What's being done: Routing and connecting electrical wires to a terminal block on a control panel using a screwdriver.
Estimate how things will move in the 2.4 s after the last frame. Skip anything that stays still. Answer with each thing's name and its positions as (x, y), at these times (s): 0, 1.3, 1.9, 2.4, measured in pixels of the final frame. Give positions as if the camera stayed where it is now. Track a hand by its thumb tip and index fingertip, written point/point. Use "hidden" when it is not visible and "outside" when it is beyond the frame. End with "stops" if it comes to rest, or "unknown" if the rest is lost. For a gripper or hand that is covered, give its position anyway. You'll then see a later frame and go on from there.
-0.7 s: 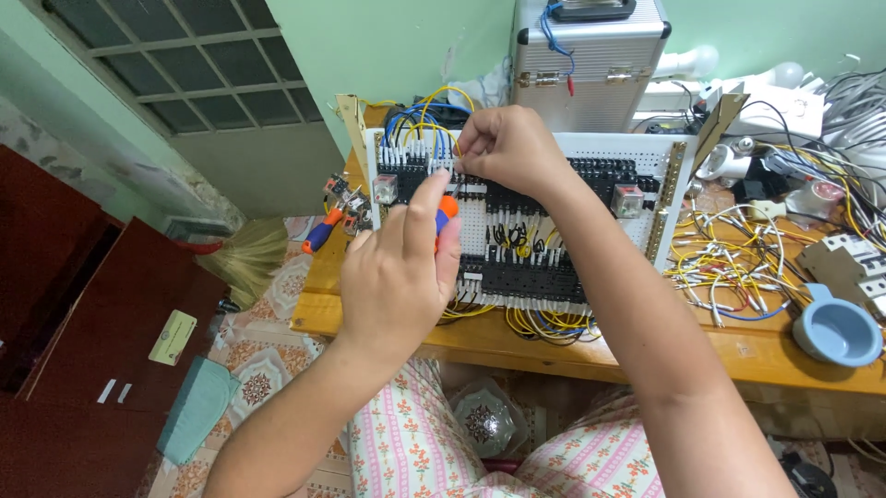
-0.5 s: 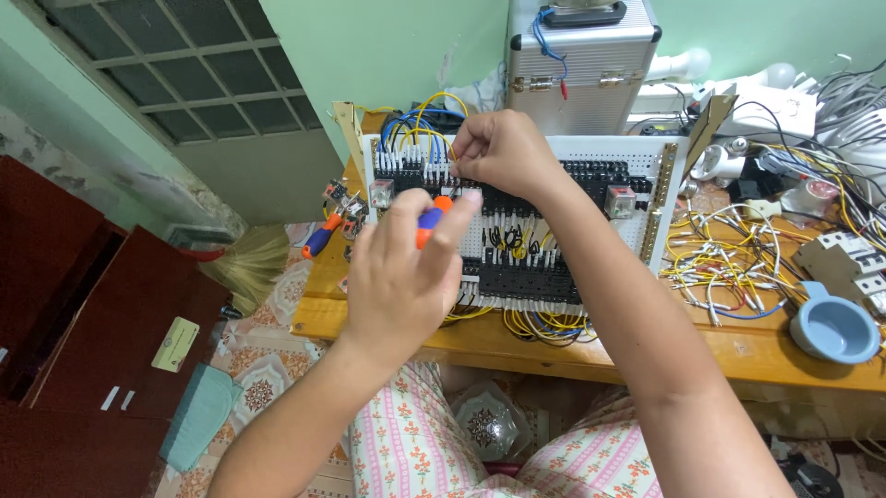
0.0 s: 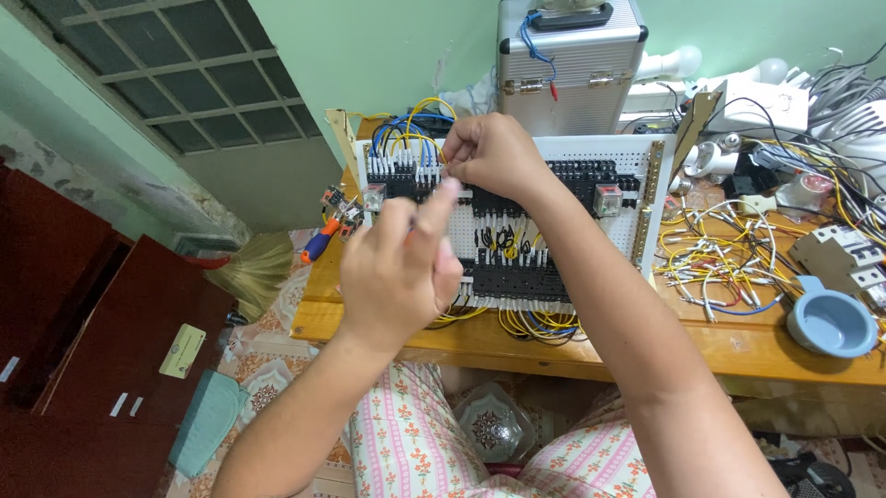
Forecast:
orange and blue screwdriver: hidden (255, 280) (371, 420) (390, 440)
left hand: (439, 241)/(457, 182) (235, 324)/(231, 288) (374, 444)/(384, 416) (392, 465)/(397, 454)
right hand: (453, 174)/(446, 165) (451, 174)/(450, 164) (450, 177)/(449, 150) (620, 493)/outside

